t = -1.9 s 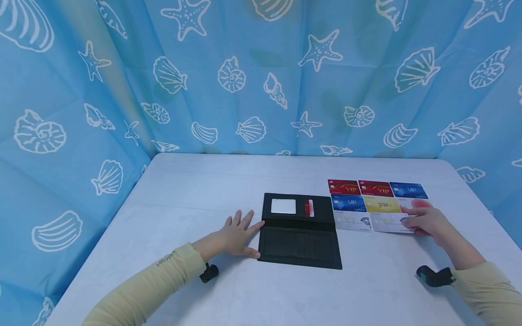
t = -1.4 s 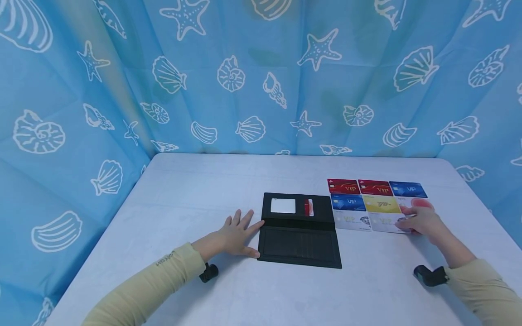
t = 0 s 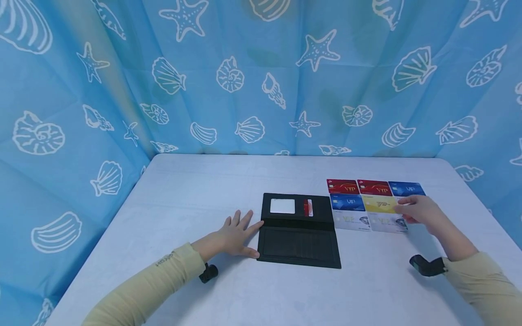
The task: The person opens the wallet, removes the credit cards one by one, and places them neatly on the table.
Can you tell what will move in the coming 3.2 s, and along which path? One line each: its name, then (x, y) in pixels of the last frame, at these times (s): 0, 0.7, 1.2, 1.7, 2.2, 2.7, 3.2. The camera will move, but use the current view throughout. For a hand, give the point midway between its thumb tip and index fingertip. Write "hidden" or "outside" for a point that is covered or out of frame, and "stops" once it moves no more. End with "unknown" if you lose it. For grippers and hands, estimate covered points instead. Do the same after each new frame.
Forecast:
right hand: (394, 204) (347, 192) (324, 193) (313, 198) stops

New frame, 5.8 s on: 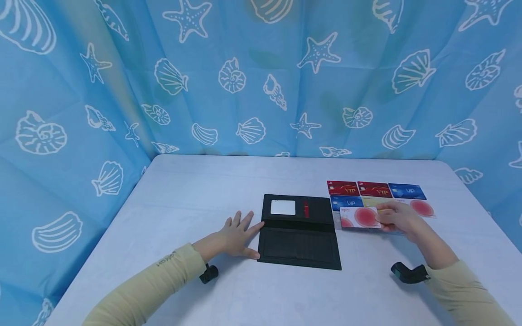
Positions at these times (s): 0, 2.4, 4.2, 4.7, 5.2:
white card with pink circles: (360, 217) hidden hidden (423, 226) (423, 226)

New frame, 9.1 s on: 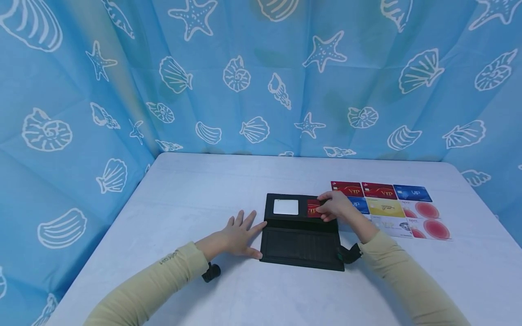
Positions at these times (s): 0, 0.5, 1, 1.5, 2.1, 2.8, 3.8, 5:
red VIP card: (316, 209) (320, 210) (325, 210) (331, 211) (351, 222) (365, 242) (364, 246) hidden
right hand: (319, 201) (328, 203) (336, 203) (346, 202) (365, 215) (379, 232) (379, 240) unknown

